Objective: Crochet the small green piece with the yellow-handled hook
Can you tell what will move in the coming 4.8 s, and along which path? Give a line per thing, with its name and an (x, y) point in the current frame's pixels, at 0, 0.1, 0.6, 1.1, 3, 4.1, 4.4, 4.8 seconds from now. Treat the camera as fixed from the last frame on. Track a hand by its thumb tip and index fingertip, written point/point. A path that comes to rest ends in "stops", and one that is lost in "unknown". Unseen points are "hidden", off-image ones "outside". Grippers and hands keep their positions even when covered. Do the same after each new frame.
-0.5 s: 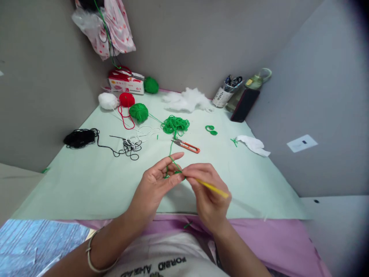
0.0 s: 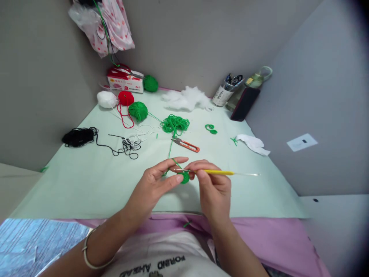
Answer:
yellow-handled crochet hook: (219, 172) (221, 166) (197, 213) (219, 186) (274, 154) (233, 167) (238, 170) (230, 195)
small green crochet piece: (184, 177) (184, 175) (181, 173) (184, 175) (262, 161) (195, 175) (189, 176) (186, 171)
loose pile of green yarn: (175, 124) (175, 124) (175, 124) (175, 124) (108, 140) (91, 152) stops
left hand: (186, 175)/(188, 160) (185, 174)/(187, 161) (185, 173)/(182, 153) (190, 173)/(186, 154) (121, 145)/(118, 128) (197, 174)/(197, 156) (191, 173)/(192, 155) (191, 168)/(190, 155)
right hand: (197, 167)/(190, 169) (202, 164)/(195, 167) (187, 183)/(177, 178) (191, 176)/(183, 172) (272, 150)/(266, 149) (216, 164)/(208, 167) (219, 168)/(207, 171) (205, 177)/(194, 173)

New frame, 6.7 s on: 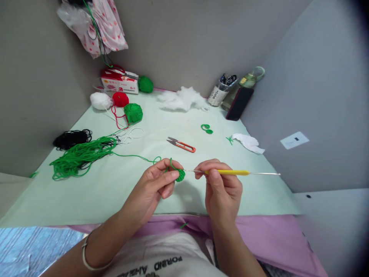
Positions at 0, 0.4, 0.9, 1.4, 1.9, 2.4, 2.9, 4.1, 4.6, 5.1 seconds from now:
yellow-handled crochet hook: (230, 172) (230, 172) (228, 191) (225, 172) (216, 202) (222, 182) (218, 174) (202, 204) (221, 163) (231, 184)
left hand: (185, 170)/(181, 171) (184, 170)/(182, 171) (186, 172)/(184, 173) (191, 177)/(183, 152) (183, 173)/(174, 150) (189, 176)/(181, 150) (187, 174)/(188, 159) (186, 170)/(187, 158) (183, 172)/(184, 158) (183, 167)/(183, 156)
right hand: (211, 168)/(201, 171) (209, 168)/(201, 171) (200, 179)/(190, 179) (206, 168)/(197, 170) (191, 184)/(180, 179) (193, 174)/(184, 172) (197, 168)/(188, 169) (188, 180)/(181, 173) (206, 164)/(196, 169) (203, 173)/(193, 171)

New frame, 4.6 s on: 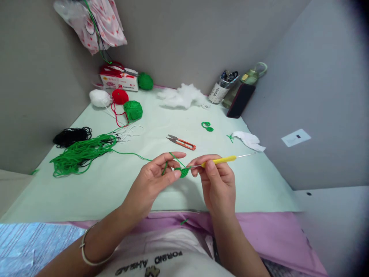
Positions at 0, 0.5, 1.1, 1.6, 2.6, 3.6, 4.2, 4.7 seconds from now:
yellow-handled crochet hook: (221, 160) (231, 180) (232, 170) (227, 179) (224, 171) (220, 176) (219, 168) (198, 203)
small green crochet piece: (183, 172) (180, 168) (179, 166) (177, 170) (183, 172) (183, 175) (183, 173) (175, 172)
right hand: (207, 161)/(196, 166) (203, 170)/(193, 168) (208, 166)/(199, 166) (200, 172)/(189, 169) (203, 166)/(193, 168) (198, 170)/(189, 170) (199, 164)/(191, 165) (186, 181)/(175, 174)

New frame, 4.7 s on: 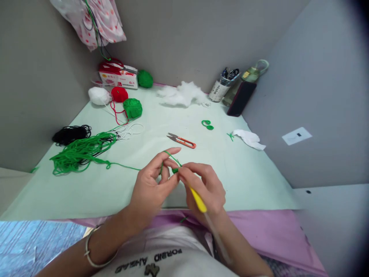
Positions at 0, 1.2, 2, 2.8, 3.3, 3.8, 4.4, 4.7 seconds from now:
yellow-handled crochet hook: (198, 201) (209, 191) (228, 172) (205, 198) (223, 161) (219, 194) (227, 179) (221, 168)
small green crochet piece: (175, 170) (179, 168) (179, 170) (181, 177) (183, 171) (183, 171) (179, 167) (183, 171)
left hand: (185, 171)/(179, 150) (189, 167)/(185, 150) (183, 170)/(183, 155) (186, 165)/(188, 154) (182, 169)/(185, 155) (187, 168)/(187, 153) (183, 162)/(189, 155) (187, 170)/(188, 155)
right hand: (186, 179)/(176, 172) (189, 173)/(181, 168) (202, 168)/(191, 168) (192, 174)/(182, 168) (206, 162)/(196, 165) (195, 175)/(186, 169) (202, 170)/(193, 166) (200, 163)/(191, 164)

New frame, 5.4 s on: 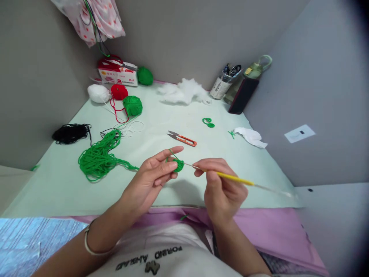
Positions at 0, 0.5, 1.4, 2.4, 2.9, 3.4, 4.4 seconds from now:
yellow-handled crochet hook: (233, 178) (225, 176) (226, 191) (219, 177) (217, 165) (224, 162) (222, 162)
small green crochet piece: (178, 165) (177, 164) (176, 168) (181, 166) (184, 170) (181, 168) (185, 171)
left hand: (183, 163)/(184, 150) (182, 160)/(187, 152) (180, 165)/(180, 149) (188, 168)/(182, 145) (188, 168)/(189, 154) (182, 167)/(184, 155) (186, 165)/(186, 147)
right hand: (205, 169)/(196, 166) (201, 167)/(192, 164) (199, 177)/(188, 172) (193, 169)/(183, 165) (199, 161)/(191, 162) (208, 160)/(196, 163) (202, 160)/(192, 159)

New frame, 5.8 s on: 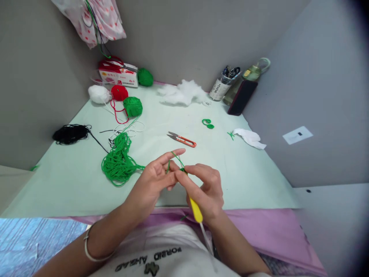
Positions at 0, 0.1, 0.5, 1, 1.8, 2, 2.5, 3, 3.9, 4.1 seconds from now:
yellow-handled crochet hook: (195, 209) (222, 191) (223, 166) (222, 160) (202, 209) (233, 171) (225, 163) (233, 170) (230, 189) (228, 188)
small green crochet piece: (182, 170) (180, 172) (182, 168) (182, 174) (179, 168) (175, 165) (174, 166) (180, 166) stops
left hand: (189, 172)/(186, 151) (184, 168)/(186, 150) (188, 171)/(186, 149) (184, 171)/(192, 154) (187, 167)/(182, 144) (180, 160)/(178, 142) (178, 158)/(179, 147) (185, 160)/(181, 159) stops
right hand: (184, 178)/(174, 173) (197, 177)/(187, 171) (204, 164)/(196, 167) (209, 159)/(202, 164) (189, 175)/(179, 167) (201, 164)/(190, 165) (203, 158)/(194, 162) (206, 164)/(197, 164) (200, 173)/(194, 168) (199, 172)/(192, 169)

